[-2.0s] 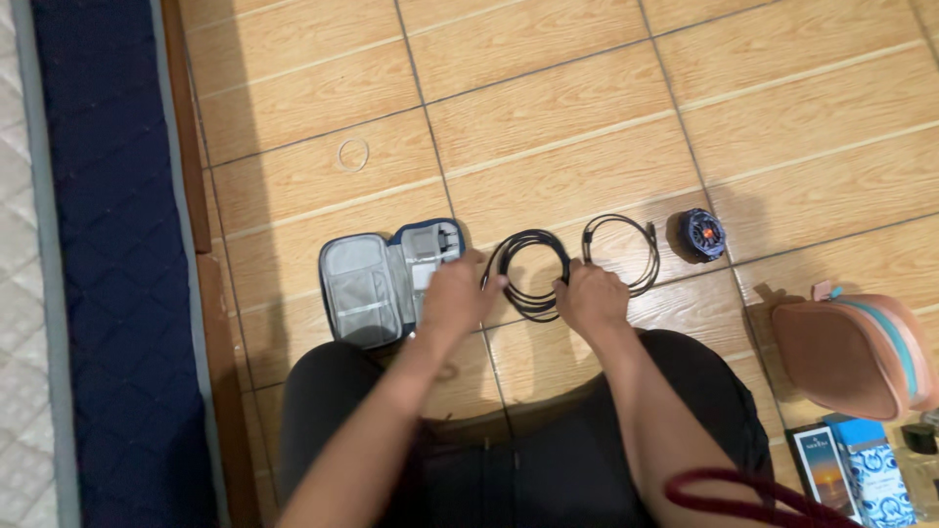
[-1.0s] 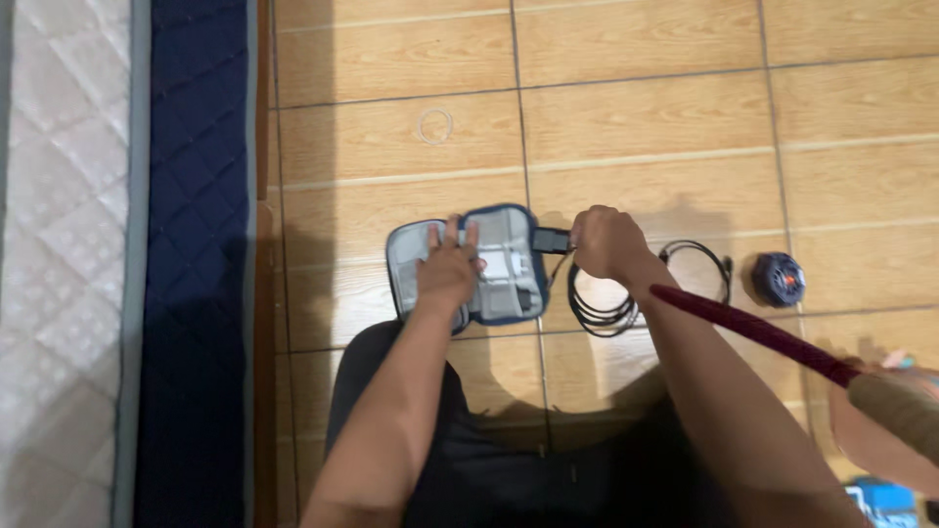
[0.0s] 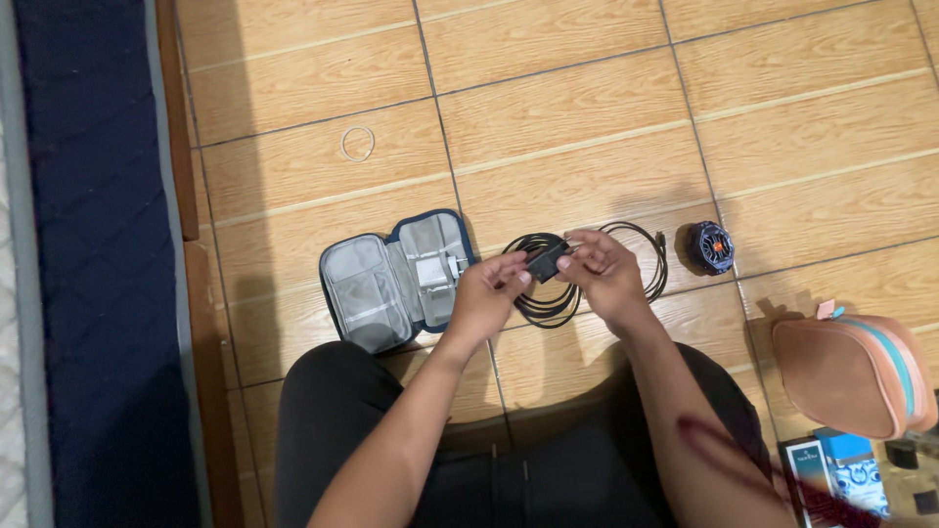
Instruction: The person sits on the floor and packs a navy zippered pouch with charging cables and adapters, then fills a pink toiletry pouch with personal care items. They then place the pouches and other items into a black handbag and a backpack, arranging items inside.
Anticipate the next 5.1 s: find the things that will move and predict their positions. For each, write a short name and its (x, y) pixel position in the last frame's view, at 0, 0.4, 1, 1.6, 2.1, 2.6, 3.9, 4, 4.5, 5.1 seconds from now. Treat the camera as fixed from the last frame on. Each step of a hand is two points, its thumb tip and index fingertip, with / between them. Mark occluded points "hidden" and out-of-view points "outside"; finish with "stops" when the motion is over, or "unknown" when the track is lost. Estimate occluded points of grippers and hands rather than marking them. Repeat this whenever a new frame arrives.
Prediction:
navy zippered pouch: (398, 280) (398, 280) (398, 280) (398, 271) (399, 277) (399, 277) (386, 276) (378, 272) (332, 272) (332, 272)
black power adapter: (547, 261) (647, 245) (634, 252) (620, 258) stops
white power adapter: (434, 271) (434, 271) (434, 271) (436, 257) (494, 283) (542, 258) (492, 267) stops
dark gray power adapter: (461, 294) (461, 294) (461, 294) (461, 294) (461, 294) (461, 294) (459, 294) (455, 288) (478, 290) (485, 299)
left hand: (529, 273)/(527, 254) (509, 267)/(506, 252) (421, 269)/(418, 244) (410, 290)/(389, 263) (504, 288)/(504, 271) (537, 266)/(531, 264) (425, 335)/(414, 256) (433, 337)/(416, 259) (460, 325)/(436, 260) (479, 308)/(472, 300)
right hand: (563, 262)/(568, 237) (655, 241)/(656, 219) (606, 229)/(615, 214) (472, 251)/(466, 245) (534, 258)/(534, 257) (549, 267)/(555, 250) (477, 288)/(476, 286) (477, 288)/(472, 282) (498, 271)/(497, 266) (490, 317)/(496, 303)

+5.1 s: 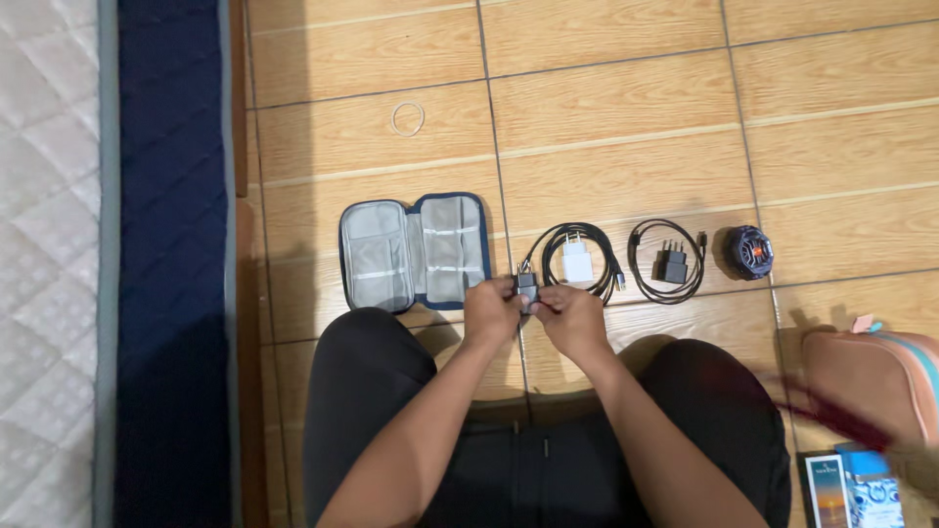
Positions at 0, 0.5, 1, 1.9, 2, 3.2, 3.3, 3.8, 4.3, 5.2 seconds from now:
navy zippered pouch: (415, 254) (415, 254) (415, 254) (415, 254) (415, 254) (406, 239) (412, 238) (428, 261) (478, 489) outside
dark gray power adapter: (527, 290) (526, 291) (522, 290) (517, 293) (519, 294) hidden hidden (525, 317) stops
left hand: (520, 300)/(513, 291) (524, 297)/(512, 282) (519, 298)/(510, 272) (516, 300)/(516, 286) (515, 300)/(516, 285) (388, 267)/(353, 239) (383, 256)/(337, 237) (400, 248)/(403, 224) (475, 316)/(489, 284) outside/(564, 491)
right hand: (530, 309)/(536, 295) (532, 308)/(540, 294) (529, 311)/(537, 284) (525, 269)/(531, 276) (526, 270)/(532, 278) (479, 254)/(495, 231) (462, 240)/(492, 208) (480, 279)/(503, 209) (540, 383)/(519, 278) (561, 463)/(533, 449)

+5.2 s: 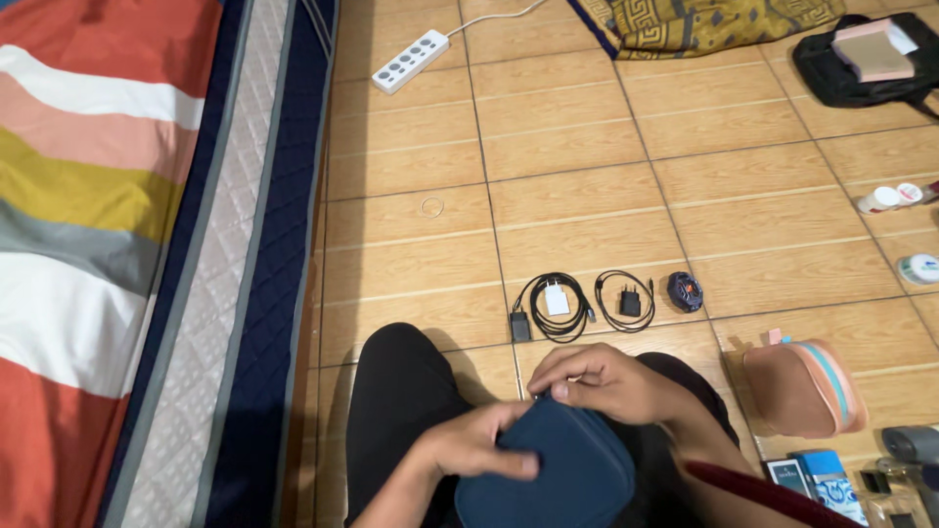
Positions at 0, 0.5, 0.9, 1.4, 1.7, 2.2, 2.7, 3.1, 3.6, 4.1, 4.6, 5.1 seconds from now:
navy zippered pouch: (546, 468) (504, 324) (530, 330) (548, 406) (578, 399) (569, 398) (532, 403) (542, 435) (532, 304) (534, 234) (521, 232) (521, 232)
pink toiletry pouch: (803, 387) (803, 387) (803, 387) (803, 387) (803, 387) (803, 387) (803, 387) (803, 387) (803, 387) (803, 387) (803, 387) (785, 364)
left hand: (538, 474)/(561, 436) (457, 330)/(484, 321) (522, 333)/(511, 322) (538, 402)/(545, 359) (580, 486)/(554, 400) (529, 456)/(544, 417) (568, 438)/(560, 419) (518, 404)/(508, 387) (530, 302)/(495, 263) (520, 245)/(498, 216) (509, 271)/(488, 244) (588, 381)/(592, 361)
right hand: (552, 391)/(533, 391) (536, 416)/(565, 394) (586, 389)/(589, 386) (629, 392)/(622, 388) (596, 408)/(595, 400) (653, 358)/(650, 360) (604, 436)/(610, 437) (587, 393)/(581, 384) (561, 308)/(563, 288) (547, 257)/(563, 239) (572, 282)/(586, 260) (784, 384)/(822, 378)

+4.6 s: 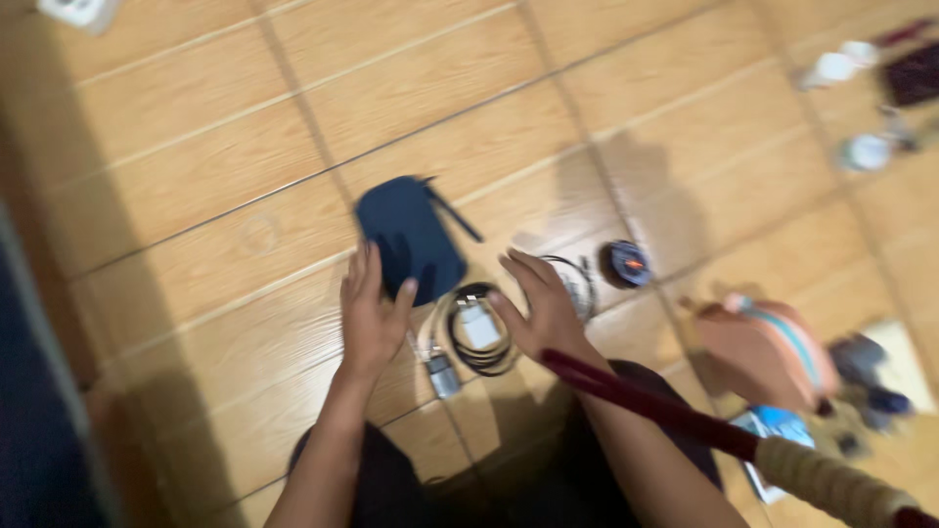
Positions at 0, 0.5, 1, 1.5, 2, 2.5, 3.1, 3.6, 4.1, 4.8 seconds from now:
pink toiletry pouch: (767, 356) (743, 325) outside outside outside outside outside outside outside outside
left hand: (412, 283)/(373, 245) (546, 458)/(545, 414) outside/(558, 406) outside outside outside/(456, 515) outside outside outside outside/(492, 515)
right hand: (502, 294)/(516, 257) (741, 350)/(776, 334) outside outside outside outside outside outside outside outside

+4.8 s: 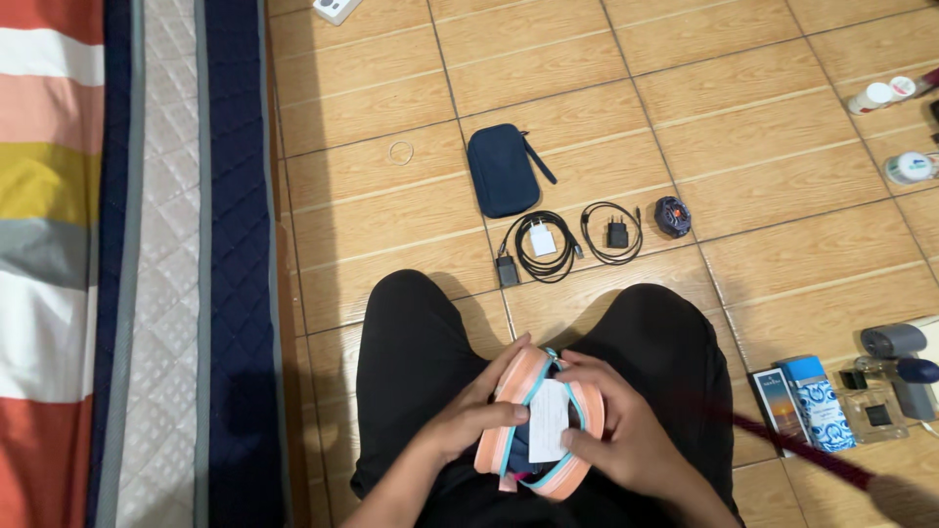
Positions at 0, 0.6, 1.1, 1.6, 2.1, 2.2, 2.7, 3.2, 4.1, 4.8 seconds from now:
pink toiletry pouch: (540, 424) (515, 412) (525, 191) (580, 88) (571, 94) (567, 90) (543, 108) (559, 177) (597, 239) (552, 261)
flat white packet: (549, 421) (536, 432) (599, 178) (643, 82) (639, 58) (632, 61) (606, 82) (660, 209) (655, 221) (655, 221)
dark blue fabric item with printed tag: (519, 444) (519, 444) (519, 444) (519, 444) (519, 444) (519, 444) (519, 444) (519, 444) (643, 204) (741, 278)
left hand: (521, 419)/(524, 337) (498, 388)/(506, 335) (508, 171)/(507, 147) (566, 76)/(561, 58) (566, 76)/(545, 67) (559, 73)/(540, 66) (533, 95)/(537, 93) (542, 162)/(558, 171) (579, 259)/(564, 176) (529, 256)/(520, 198)
right hand: (559, 440)/(555, 373) (537, 438)/(544, 416) (605, 190)/(617, 179) (644, 99)/(653, 90) (633, 77)/(655, 61) (624, 78)/(648, 58) (614, 89)/(622, 84) (669, 214)/(675, 203) (613, 254)/(629, 238) (752, 294)/(749, 258)

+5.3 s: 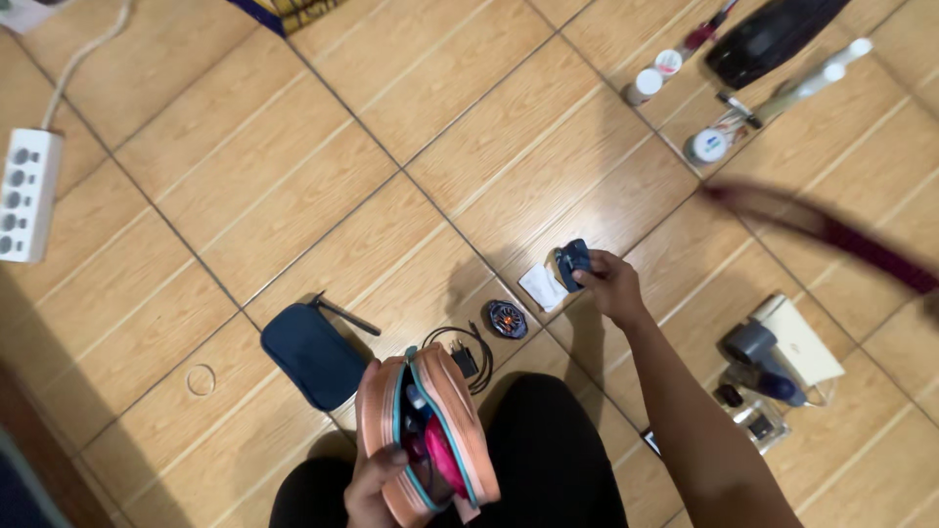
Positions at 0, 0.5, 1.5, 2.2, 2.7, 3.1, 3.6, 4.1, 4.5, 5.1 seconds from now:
pink toiletry pouch: (425, 434) (428, 381) outside (462, 448) (442, 375) (479, 365) outside outside (490, 416) (496, 346)
bright pink packet: (443, 455) (443, 455) (486, 441) (626, 262) (605, 220) (615, 237) stops
small bottle with maroon cap: hidden hidden (465, 432) (465, 432) (465, 432) (465, 432) (487, 462) (587, 514) (691, 257) (662, 227)
left hand: (397, 457)/(382, 369) (397, 405)/(379, 326) outside/(359, 500) (417, 449)/(451, 414) (403, 380)/(415, 332) (442, 379)/(436, 313) outside/(370, 493) outside/(378, 464) (451, 440)/(422, 333) (462, 376)/(433, 278)
right hand: (576, 274)/(579, 254) (599, 264)/(597, 240) outside (640, 300)/(648, 282) (617, 253)/(612, 242) (630, 331)/(627, 324) outside outside (672, 255)/(708, 239) (657, 234)/(703, 202)

